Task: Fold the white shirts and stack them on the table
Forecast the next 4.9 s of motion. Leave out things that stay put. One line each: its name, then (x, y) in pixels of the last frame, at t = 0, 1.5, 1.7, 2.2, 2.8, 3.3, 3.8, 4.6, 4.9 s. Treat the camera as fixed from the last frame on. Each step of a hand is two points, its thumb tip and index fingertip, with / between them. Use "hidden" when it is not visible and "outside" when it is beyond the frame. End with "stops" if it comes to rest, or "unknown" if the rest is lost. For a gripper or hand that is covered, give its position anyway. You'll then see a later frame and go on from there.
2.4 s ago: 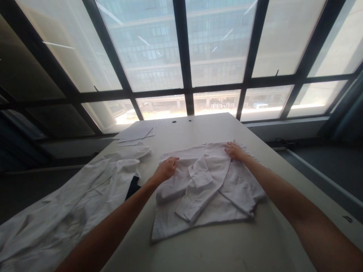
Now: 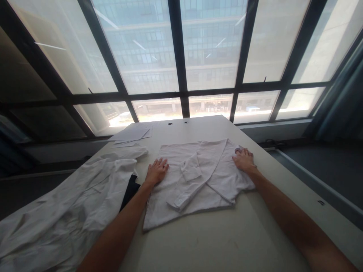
left hand: (167, 165)/(166, 160) (184, 212)/(186, 199) (195, 190)/(196, 183) (175, 166)/(171, 154) (182, 211)/(186, 200) (186, 163)/(187, 162) (174, 163)/(176, 162) (179, 168)/(179, 162) (180, 168)/(179, 162)
right hand: (234, 157)/(238, 151) (229, 156)/(225, 154) (225, 158)/(220, 157) (226, 158)/(222, 157) (225, 159)/(221, 158) (194, 187)/(197, 188) (214, 123)/(212, 123) (198, 158)/(202, 159) (231, 152)/(231, 154)

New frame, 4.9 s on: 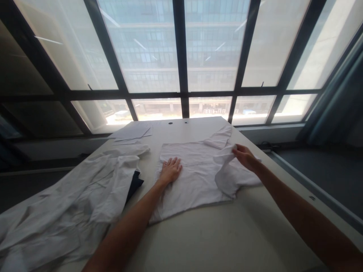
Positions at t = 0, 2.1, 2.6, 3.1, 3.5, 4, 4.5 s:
right hand: (232, 150)/(232, 152) (298, 180)/(292, 170) (300, 179)/(288, 173) unknown

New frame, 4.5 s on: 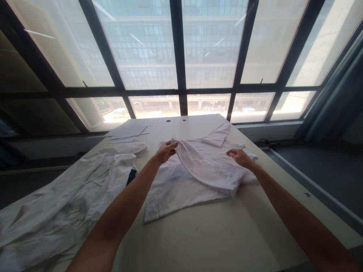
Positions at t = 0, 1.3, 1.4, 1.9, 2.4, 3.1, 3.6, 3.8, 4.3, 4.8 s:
left hand: (179, 143)/(178, 142) (179, 141)/(177, 135) (178, 143)/(177, 136) (206, 177)/(203, 180) (223, 198)/(226, 199) (226, 196)/(228, 200) (225, 192)/(227, 195) (207, 176)/(204, 174) (203, 180)/(197, 168) (203, 181)/(197, 168)
right hand: (229, 153)/(226, 155) (246, 171)/(248, 172) (246, 171)/(249, 172) (245, 173)/(249, 174) (254, 174)/(252, 172) (257, 175)/(254, 170) (261, 178)/(258, 176) (261, 176)/(257, 175) (236, 193)/(232, 178) (250, 180)/(255, 172)

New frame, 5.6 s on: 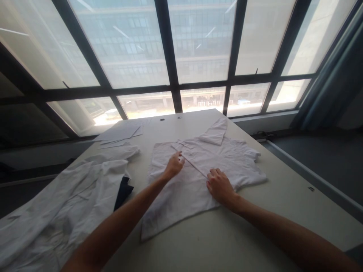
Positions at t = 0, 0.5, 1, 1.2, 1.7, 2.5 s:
left hand: (183, 160)/(182, 153) (172, 144)/(169, 142) (190, 148)/(189, 143) (194, 150)/(192, 144) (191, 147)/(190, 143) (186, 147)/(183, 142)
right hand: (208, 182)/(208, 180) (208, 183)/(205, 175) (212, 184)/(210, 175) (221, 189)/(216, 188) (234, 196)/(227, 195) (222, 171)/(226, 162)

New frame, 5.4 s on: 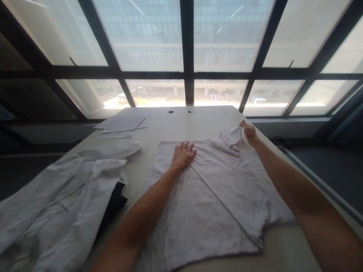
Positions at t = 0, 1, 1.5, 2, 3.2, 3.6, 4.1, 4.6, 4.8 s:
white long-sleeved shirt: (209, 186) (214, 192) (215, 192) (210, 185) (208, 182) (210, 181) (210, 181) (211, 188) (209, 192)
left hand: (195, 150)/(193, 144) (217, 252)/(219, 193) (206, 219)/(219, 200) (192, 255)/(212, 229) (212, 141)/(212, 137) (223, 147)/(226, 140) (221, 150)/(219, 142) (196, 179)/(195, 170) (190, 190)/(190, 178)
right hand: (242, 119)/(237, 123) (242, 218)/(229, 197) (238, 223)/(226, 204) (241, 189)/(238, 178) unknown

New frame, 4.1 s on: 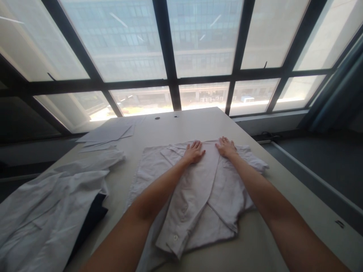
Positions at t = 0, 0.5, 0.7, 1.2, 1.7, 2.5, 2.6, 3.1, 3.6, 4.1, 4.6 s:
white long-sleeved shirt: (197, 183) (195, 189) (192, 193) (192, 195) (192, 196) (191, 188) stops
left hand: (205, 151)/(204, 144) (180, 181)/(179, 173) (172, 194)/(173, 182) (171, 224)/(178, 212) (192, 226)/(200, 203) (209, 192)/(209, 179) (208, 193)/(209, 179) unknown
right hand: (217, 144)/(220, 138) (202, 160)/(200, 151) (198, 187)/(193, 175) (201, 203)/(201, 185) (197, 240)/(190, 201) (255, 161)/(258, 156) (255, 162)/(257, 154) (247, 153)/(242, 149) (221, 160)/(223, 151) stops

